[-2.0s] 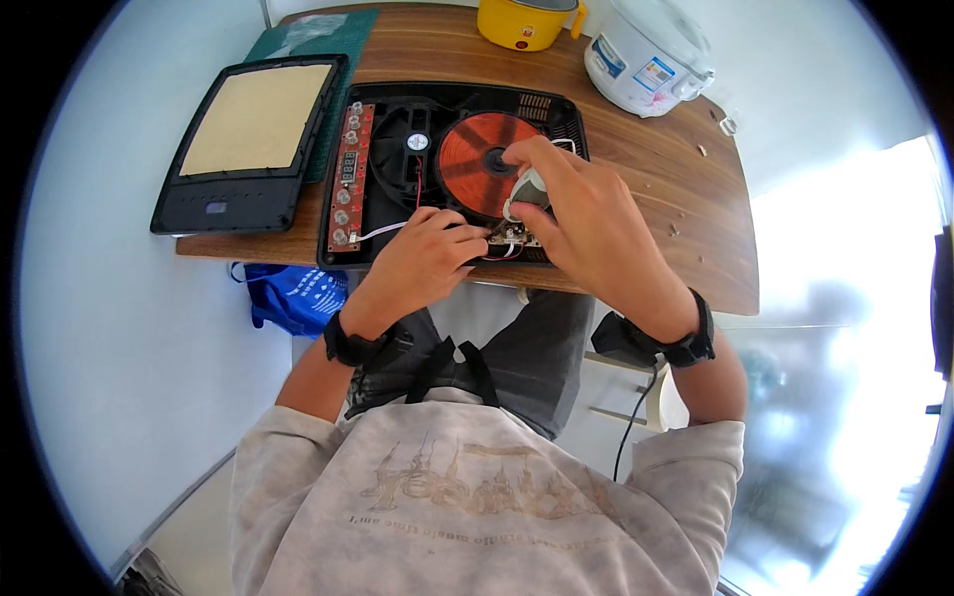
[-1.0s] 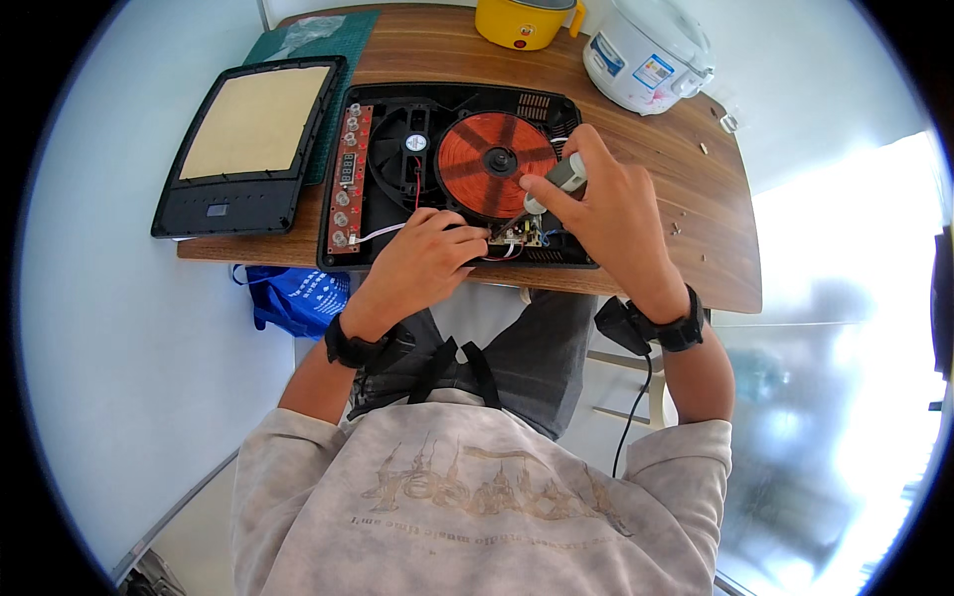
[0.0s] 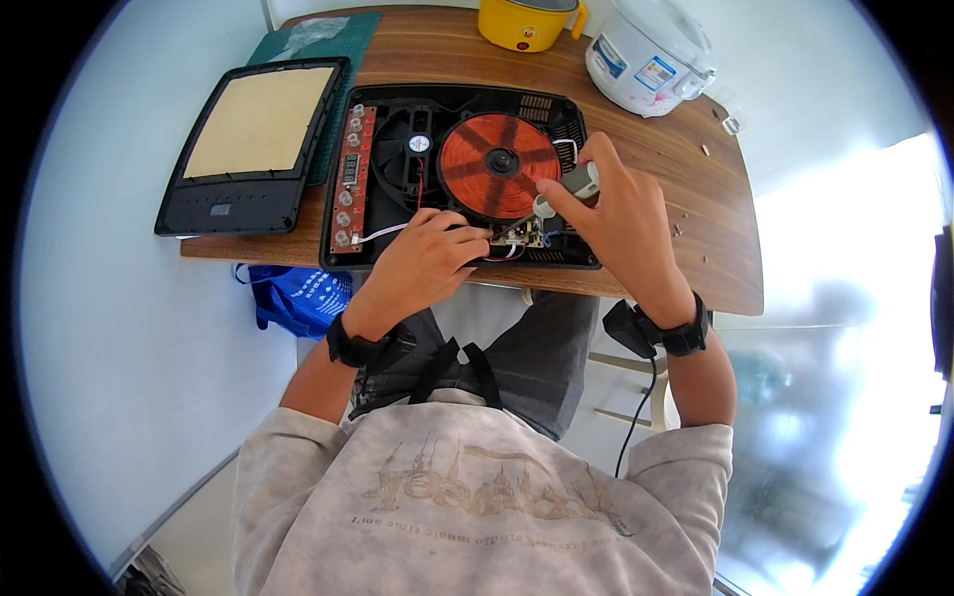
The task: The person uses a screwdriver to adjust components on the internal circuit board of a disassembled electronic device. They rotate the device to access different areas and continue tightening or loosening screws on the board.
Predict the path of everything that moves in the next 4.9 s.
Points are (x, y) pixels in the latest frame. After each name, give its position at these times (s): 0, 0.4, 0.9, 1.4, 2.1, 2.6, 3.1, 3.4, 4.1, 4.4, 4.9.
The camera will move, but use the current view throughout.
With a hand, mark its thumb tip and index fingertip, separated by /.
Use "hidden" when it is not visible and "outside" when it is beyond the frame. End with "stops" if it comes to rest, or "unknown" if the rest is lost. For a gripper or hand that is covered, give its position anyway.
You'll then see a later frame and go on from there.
screwdriver with grey-green and white handle: (560, 195) (554, 202) (535, 190) (521, 183) (514, 200) (569, 213) (564, 217) (564, 218) (539, 223) (533, 214) (534, 198)
right hand: (540, 186)/(583, 167) (537, 204)/(571, 175) (515, 197)/(544, 161) (505, 188)/(527, 153) (519, 218)/(509, 181) (575, 217)/(582, 191) (566, 224)/(573, 200) (563, 224)/(573, 201) (531, 233)/(541, 211) (510, 225)/(524, 196) (514, 211)/(534, 180)

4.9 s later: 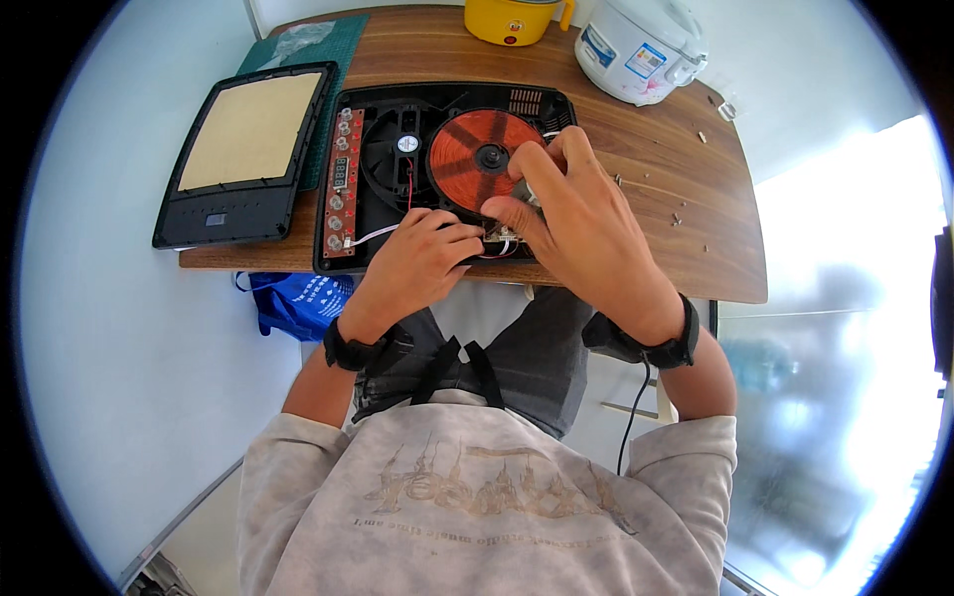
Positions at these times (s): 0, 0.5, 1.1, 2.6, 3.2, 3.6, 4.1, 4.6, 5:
screwdriver with grey-green and white handle: (523, 194) (519, 184) (516, 184) (538, 207) (549, 199) (551, 193) (543, 177) (498, 179) (499, 194)
right hand: (504, 208)/(522, 175) (501, 198)/(525, 152) (510, 182)/(532, 147) (524, 217)/(545, 180) (530, 201)/(560, 168) (531, 194)/(565, 163) (522, 171)/(560, 145) (481, 193)/(489, 164) (497, 210)/(487, 185)

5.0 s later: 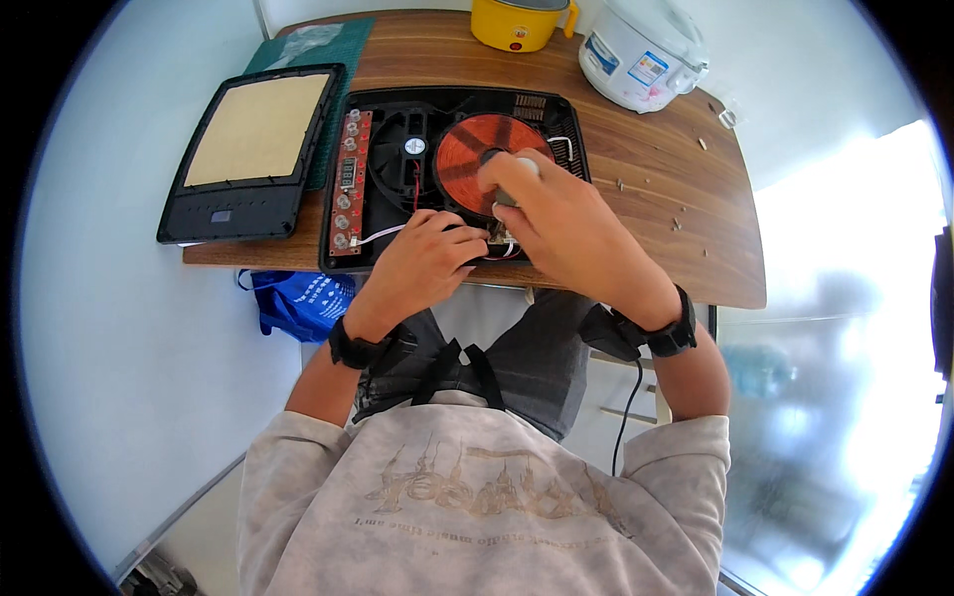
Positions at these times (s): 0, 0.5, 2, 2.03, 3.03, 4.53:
screwdriver with grey-green and white handle: (505, 195) (564, 215) (552, 224) (549, 223) (519, 192) (562, 216)
right hand: (503, 212)/(494, 186) (563, 221)/(581, 192) (529, 228)/(545, 213) (528, 228)/(542, 213) (507, 202)/(518, 162) (564, 228)/(573, 186)

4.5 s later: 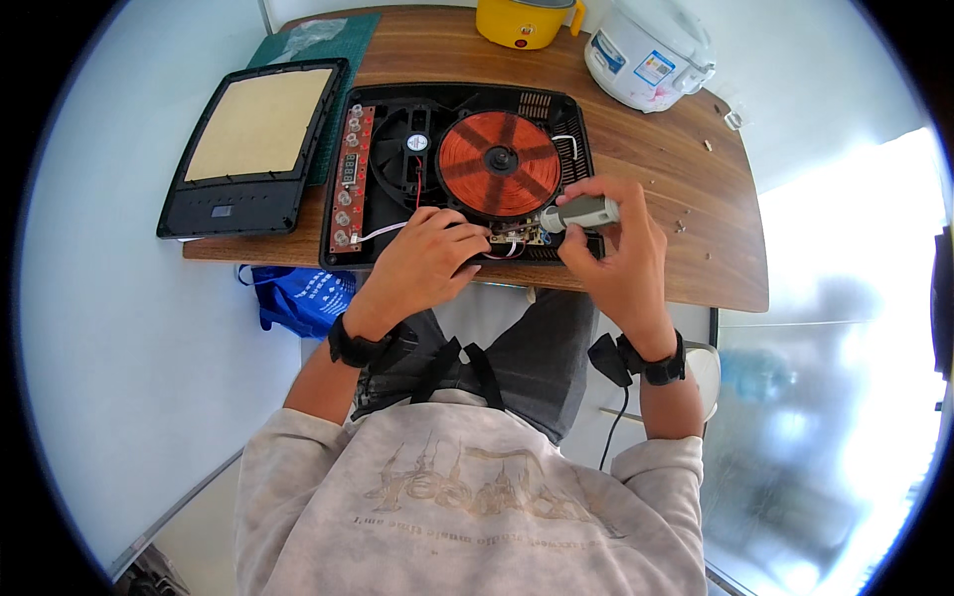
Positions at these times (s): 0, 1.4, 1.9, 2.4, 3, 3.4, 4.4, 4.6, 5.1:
screwdriver with grey-green and white handle: (566, 216) (557, 223) (550, 214) (536, 197) (537, 187) (534, 177) (510, 178) (523, 179) (541, 192)
right hand: (568, 228)/(577, 186) (557, 234)/(569, 200) (541, 222)/(556, 184) (521, 204)/(534, 146) (531, 180)/(560, 159) (537, 166)/(558, 147) (507, 188)/(523, 150) (513, 194)/(537, 148) (534, 199)/(538, 150)

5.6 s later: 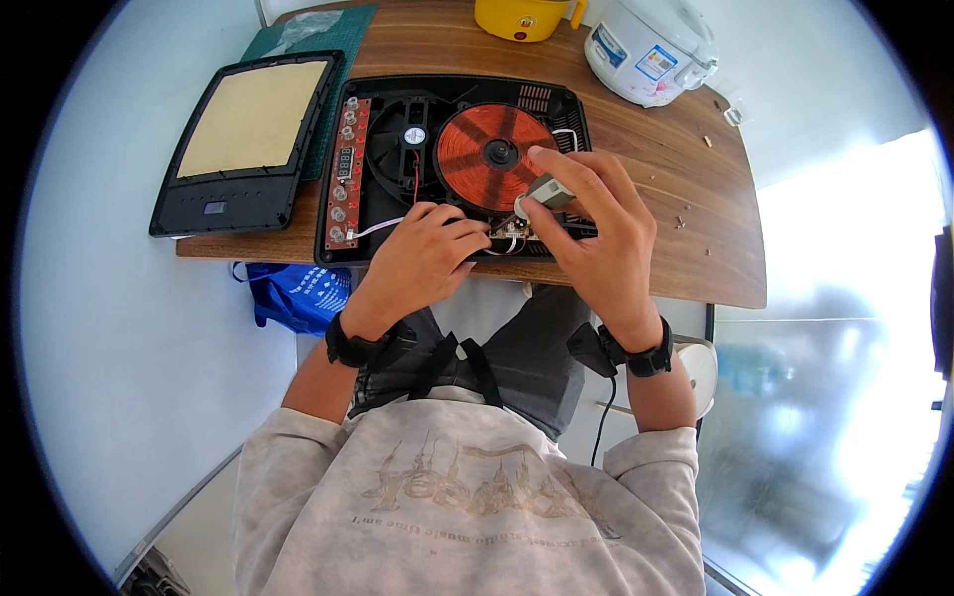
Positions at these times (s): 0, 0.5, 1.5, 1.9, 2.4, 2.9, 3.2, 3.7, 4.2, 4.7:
screwdriver with grey-green and white handle: (538, 197) (556, 228) (550, 194) (536, 190) (531, 185) (583, 215) (572, 226) (572, 270) (564, 293) (573, 291)
right hand: (530, 205)/(532, 156) (559, 241)/(568, 189) (556, 200)/(580, 167) (537, 197)/(565, 163) (532, 195)/(555, 155) (565, 218)/(616, 177) (556, 228)/(594, 190) (556, 269)/(590, 259) (555, 301)/(573, 282) (566, 296)/(579, 278)

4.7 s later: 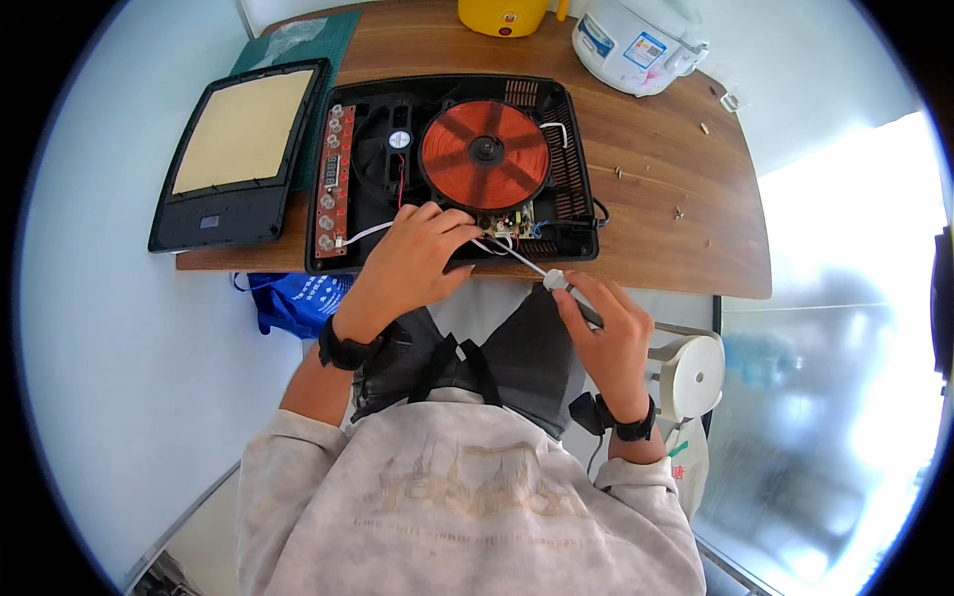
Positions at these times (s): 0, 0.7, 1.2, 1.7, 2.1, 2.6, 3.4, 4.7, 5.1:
screwdriver with grey-green and white handle: (565, 289) (571, 284) (565, 281) (563, 281) (561, 280) (558, 275) (551, 267) (518, 168) (515, 164)
right hand: (558, 294)/(570, 276) (566, 292)/(574, 272) (564, 288)/(573, 271) (559, 288)/(571, 271) (559, 289)/(569, 274) (556, 286)/(563, 273) (551, 279)/(558, 272) (503, 171)/(530, 131) (506, 153)/(526, 122)

